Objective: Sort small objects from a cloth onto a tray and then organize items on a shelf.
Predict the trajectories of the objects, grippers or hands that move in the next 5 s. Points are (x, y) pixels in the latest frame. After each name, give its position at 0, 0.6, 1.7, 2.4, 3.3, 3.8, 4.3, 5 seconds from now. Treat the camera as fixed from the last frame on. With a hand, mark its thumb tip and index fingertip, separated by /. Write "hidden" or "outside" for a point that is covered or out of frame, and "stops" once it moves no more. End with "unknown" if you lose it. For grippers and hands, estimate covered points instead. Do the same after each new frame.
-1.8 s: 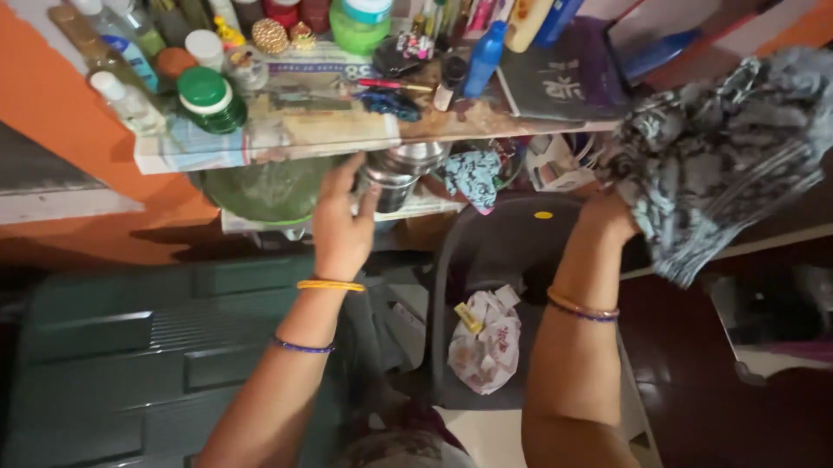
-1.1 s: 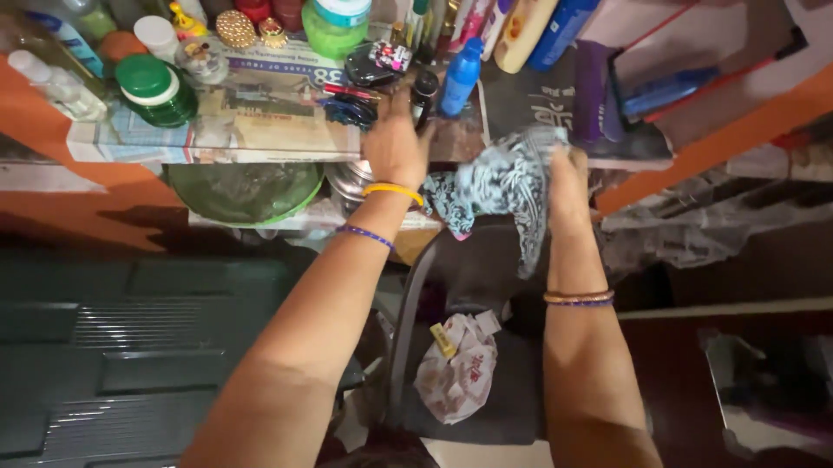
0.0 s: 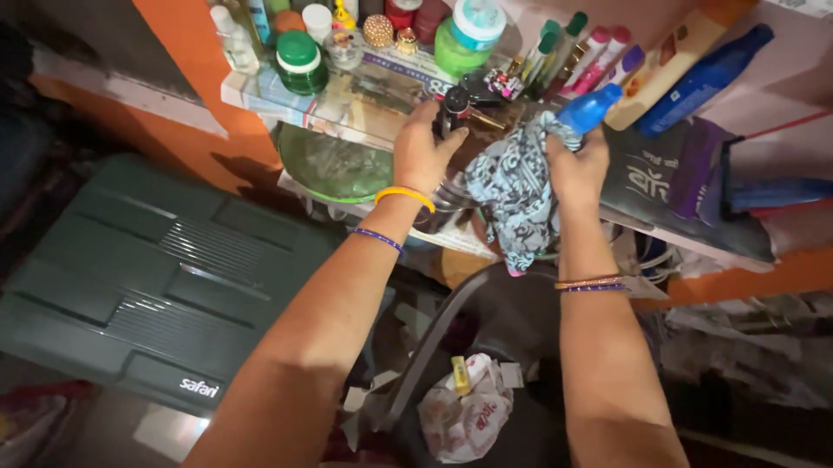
blue and black patterned cloth: (517, 182) (398, 149) (414, 123) (532, 145) (566, 148) (620, 157) (567, 141) (515, 171)
small black-capped bottle: (452, 112) (358, 70) (383, 43) stops
small blue plastic bottle: (587, 110) (416, 58) (409, 32) (404, 41) stops
red lip gloss with gold cap: (479, 116) (479, 116) (479, 116) (479, 116) (445, 82) (428, 71) (417, 94) (417, 94)
bunch of dark blue hair ties: (439, 112) (439, 112) (439, 112) (439, 112) (433, 83) (427, 89) (420, 94) (410, 88)
left hand: (463, 128)/(448, 108) (372, 94)/(351, 73) (370, 77)/(363, 38) (389, 57)/(373, 46) (476, 139)/(468, 115) (442, 115)/(450, 98) (468, 147)/(469, 138) (464, 120)/(463, 81)
right hand: (555, 135)/(570, 114) (408, 101)/(421, 79) (415, 75)/(428, 69) (563, 145)/(600, 115) (589, 144)/(607, 132) (647, 153)/(635, 129) (586, 150)/(613, 134) (533, 154)/(538, 141)

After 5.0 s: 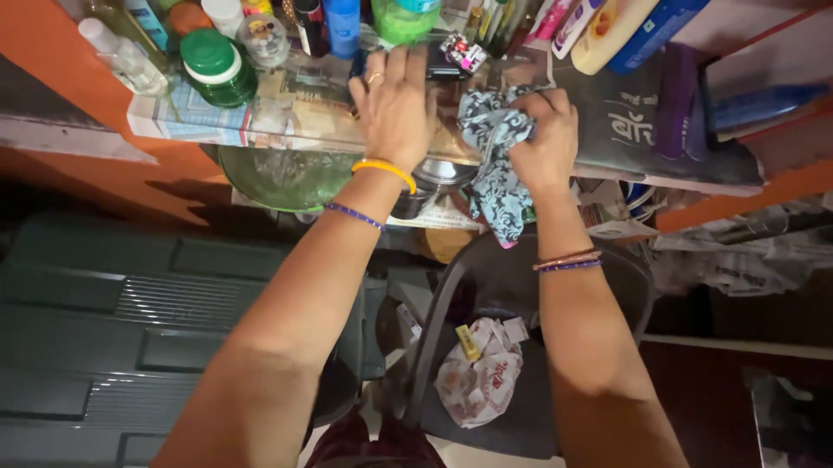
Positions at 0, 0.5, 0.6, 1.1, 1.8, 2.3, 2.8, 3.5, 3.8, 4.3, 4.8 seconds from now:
blue and black patterned cloth: (496, 146) (501, 139) (501, 141) (500, 140) (477, 142) (472, 138) (473, 137) (472, 131) (474, 135) (476, 130) (489, 127)
small black case with colourful top: (456, 55) (462, 56) (460, 49) (455, 47) (454, 28) (451, 20) hidden hidden hidden (460, 2) (460, 2)
small gold-capped vial: (474, 22) (474, 22) (474, 22) (474, 22) (474, 22) hidden hidden hidden hidden (437, 63) (428, 81)
left hand: (430, 99)/(419, 54) (451, 83)/(450, 30) (454, 81)/(438, 31) (450, 101)/(428, 49) (428, 80)/(460, 28) (439, 68)/(450, 21) (470, 7)/outside outside outside (444, 74)/(438, 53) (429, 84)/(425, 63)
right hand: (513, 123)/(516, 107) (516, 115)/(522, 105) (515, 115)/(522, 105) (516, 113)/(522, 104) (488, 108)/(470, 64) (488, 99)/(477, 63) (487, 99)/(484, 65) (484, 96)/(485, 66) (484, 93)/(486, 67) (490, 85)/(495, 76) (501, 94)/(497, 52)

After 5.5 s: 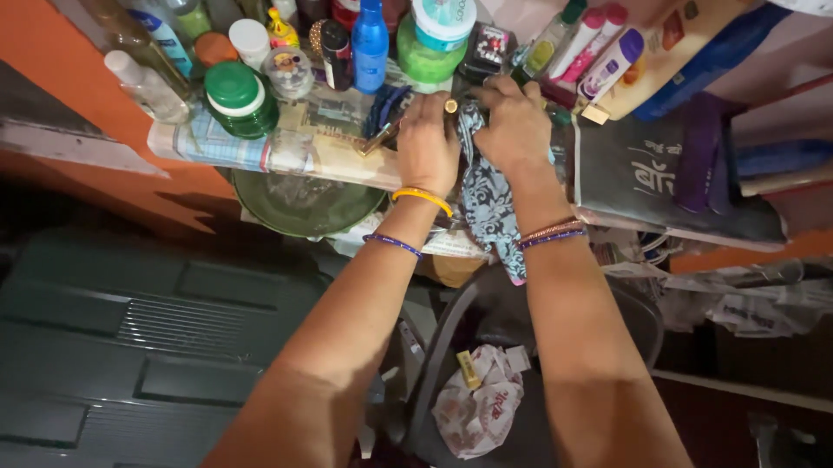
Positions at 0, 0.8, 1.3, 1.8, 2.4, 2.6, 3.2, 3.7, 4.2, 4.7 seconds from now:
blue and black patterned cloth: (487, 182) (549, 174) (602, 187) (622, 162) (651, 170) stops
small gold-capped vial: (450, 114) (472, 121) (546, 110) (517, 103) (485, 96) (487, 97) (498, 89) (502, 92) (508, 82) (511, 86)
slim green-capped bottle: (549, 103) (549, 103) hidden hidden (517, 72) (523, 74) (529, 57) stops
left hand: (445, 119)/(447, 95) (478, 120)/(472, 102) (540, 115)/(552, 78) (525, 121)/(522, 100) (513, 89)/(502, 72) (517, 91)/(508, 74) (511, 93)/(504, 67) (512, 93)/(504, 72) (507, 91)/(498, 67) (496, 96)/(487, 69)
right hand: (489, 126)/(473, 93) (553, 170)/(563, 143) (662, 168)/(683, 154) (625, 157)/(644, 122) (514, 109)/(525, 83) (512, 99)/(516, 84) (511, 86)/(524, 80) (514, 104)/(519, 97) (509, 97)/(516, 96) (531, 130)/(545, 114)

